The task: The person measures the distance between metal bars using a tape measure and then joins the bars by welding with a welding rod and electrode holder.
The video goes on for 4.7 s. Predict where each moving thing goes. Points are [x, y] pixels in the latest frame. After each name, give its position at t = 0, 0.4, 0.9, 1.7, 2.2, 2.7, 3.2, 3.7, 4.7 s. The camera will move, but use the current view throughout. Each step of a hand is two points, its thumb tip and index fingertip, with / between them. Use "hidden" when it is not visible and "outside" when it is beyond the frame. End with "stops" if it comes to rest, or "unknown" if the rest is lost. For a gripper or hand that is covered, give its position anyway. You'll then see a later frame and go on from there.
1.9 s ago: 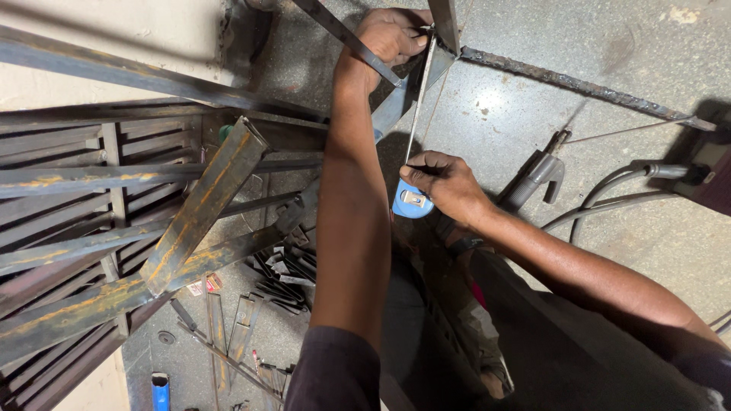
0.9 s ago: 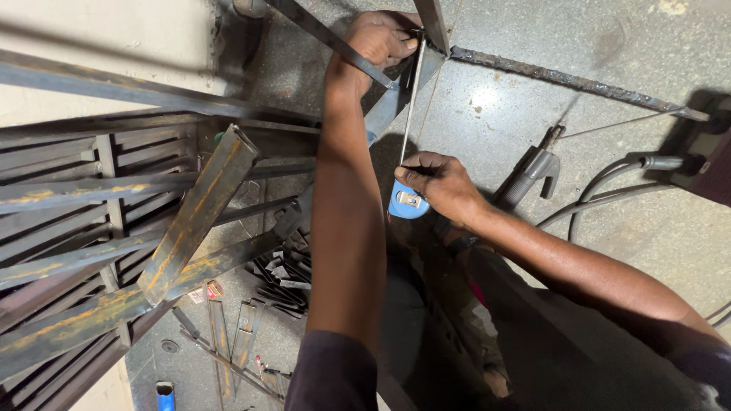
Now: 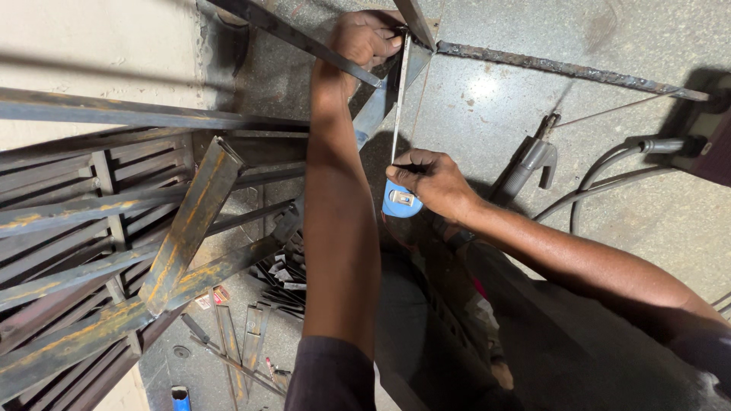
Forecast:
blue tape measure: [401, 200] [400, 200] [401, 200] [435, 187] [451, 155] [457, 152] [457, 152] [457, 152] [568, 335]
electrode holder with welding rod: [529, 161] [529, 161] [529, 161] [529, 161] [529, 161] [521, 149] [520, 154] [515, 140] [503, 159]
small bent metal strip: [394, 69] [395, 67] [395, 66] [392, 53] [388, 48] stops
left hand: [395, 43]/[400, 38] [396, 42]/[402, 28] [395, 40]/[402, 29] [385, 32]/[387, 26] [384, 27]/[384, 21] [382, 30]/outside stops
right hand: [389, 173]/[393, 172] [388, 172]/[391, 172] [389, 172]/[393, 171] [430, 167]/[430, 158] [468, 152]/[464, 128] [500, 158]/[546, 143] [512, 167]/[547, 144] [496, 147]/[524, 137] [630, 321]/[531, 334]

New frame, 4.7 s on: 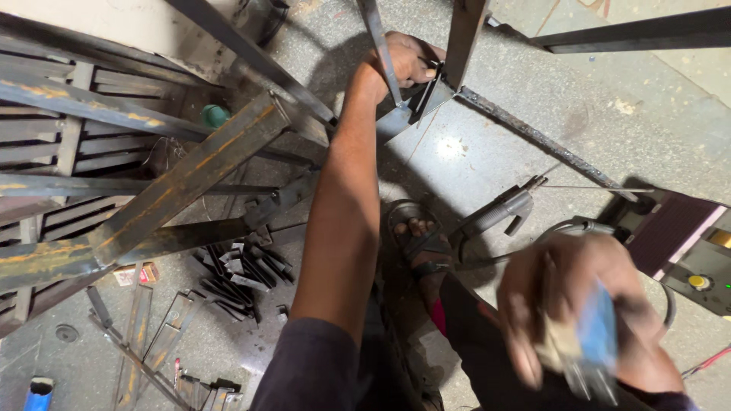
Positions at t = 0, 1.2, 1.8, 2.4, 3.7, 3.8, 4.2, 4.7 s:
blue tape measure: [583, 331] [556, 182] [556, 162] [553, 165] [449, 205] stops
electrode holder with welding rod: [503, 210] [503, 210] [503, 210] [503, 210] [518, 197] [524, 203] [502, 223] [536, 206]
right hand: [653, 305]/[562, 319] [539, 195]/[545, 180] [539, 169]/[547, 149] [534, 172]/[542, 156] [495, 212]/[524, 216] [501, 216]/[529, 215] [493, 249]/[505, 229] [490, 233]/[560, 183]

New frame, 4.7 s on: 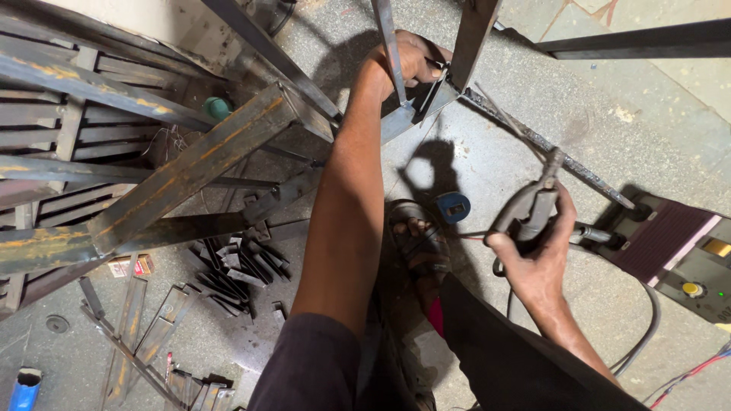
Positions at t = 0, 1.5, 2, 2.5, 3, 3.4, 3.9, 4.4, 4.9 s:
electrode holder with welding rod: [537, 211] [498, 215] [490, 211] [488, 211] [488, 211] [489, 213] [514, 267] [490, 261] [519, 301]
small bent metal strip: [431, 94] [430, 98] [425, 101] hidden hidden hidden [431, 101] [419, 91] [446, 102]
left hand: [438, 75]/[448, 56] [427, 71]/[435, 62] [433, 70]/[439, 64] [432, 71]/[437, 67] [425, 58]/[430, 56] [432, 73]/[435, 64] [438, 79]/[437, 70] [451, 83]/[444, 78] [460, 75]/[451, 67]
right hand: [491, 236]/[561, 190] [454, 251]/[518, 188] [446, 247]/[511, 182] [443, 247]/[507, 179] [446, 247]/[507, 178] [449, 247]/[513, 179] [475, 284]/[521, 258] [486, 280]/[512, 264] [512, 328]/[536, 300]

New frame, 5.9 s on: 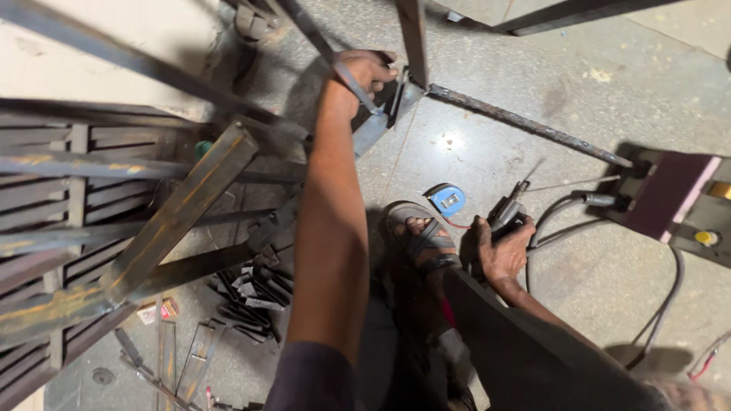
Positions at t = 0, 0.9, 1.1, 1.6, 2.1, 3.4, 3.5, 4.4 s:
blue tape measure: [448, 200] [435, 198] [434, 186] [430, 218] [407, 233] [373, 184] [373, 182] [371, 178]
small bent metal strip: hidden hidden hidden [259, 317] [276, 311] [345, 141] stops
left hand: [391, 74]/[387, 67] [264, 332]/[257, 331] [277, 324]/[264, 326] [277, 311]/[266, 316] [280, 326]/[279, 329] [291, 137]/[286, 118] [292, 114]/[304, 100] [295, 116]/[323, 112]
right hand: [479, 222]/[529, 216] [423, 223]/[436, 189] [425, 211]/[430, 195] [419, 235]/[409, 228] [385, 254]/[384, 248] [371, 158]/[365, 167] [372, 156]/[366, 165] [372, 149]/[365, 158]

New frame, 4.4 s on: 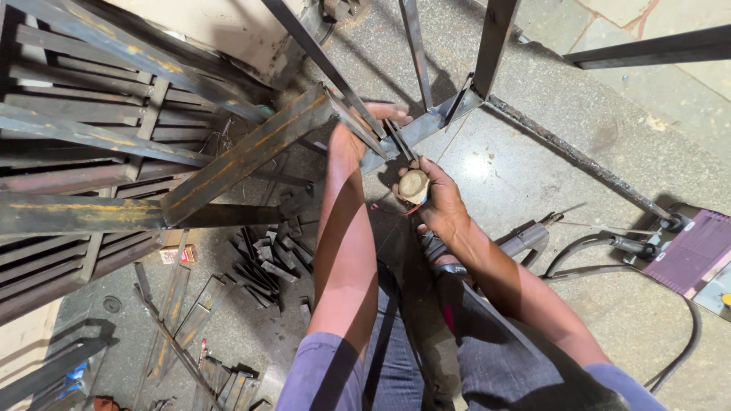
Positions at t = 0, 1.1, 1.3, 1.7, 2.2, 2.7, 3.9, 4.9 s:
blue tape measure: [412, 185] [411, 181] [411, 181] [418, 189] [479, 194] [565, 345] [522, 349] [408, 248]
small bent metal strip: [399, 140] [409, 125] [412, 122] [411, 126] [412, 126] [409, 126] [405, 123] [416, 132]
left hand: [368, 110]/[394, 112] [408, 105]/[412, 100] [403, 111]/[410, 96] [408, 115]/[409, 99] [414, 110]/[413, 97] [412, 113]/[414, 104] [408, 112]/[412, 96] [416, 120]/[420, 108]
right hand: [425, 157]/[416, 165] [425, 152]/[414, 158] [423, 153]/[413, 160] [416, 166]/[412, 166] [505, 184]/[469, 168] [587, 325]/[556, 369] [502, 339]/[492, 356] [407, 231]/[397, 226]

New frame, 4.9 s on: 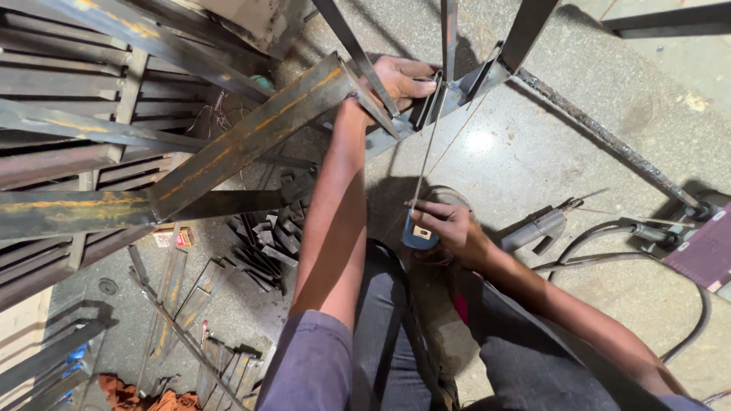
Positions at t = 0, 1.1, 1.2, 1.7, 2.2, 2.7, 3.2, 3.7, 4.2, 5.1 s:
blue tape measure: [419, 232] [400, 226] [400, 225] [400, 226] [402, 227] [419, 224] [431, 204] [431, 203] [431, 203] [411, 233]
left hand: [431, 88]/[434, 73] [437, 85]/[443, 73] [434, 87]/[435, 79] [438, 83]/[444, 73] [443, 85]/[439, 75] [436, 86]/[438, 81] [434, 89]/[428, 77] [437, 85]/[432, 77] [437, 87]/[437, 81] [429, 88]/[419, 75]
right hand: [418, 214]/[407, 208] [400, 208]/[388, 202] [401, 208]/[389, 202] [399, 209]/[390, 204] [402, 211]/[392, 203] [421, 209]/[407, 196] [435, 187]/[427, 179] [436, 184]/[427, 177] [436, 185]/[426, 179] [409, 217]/[401, 210]

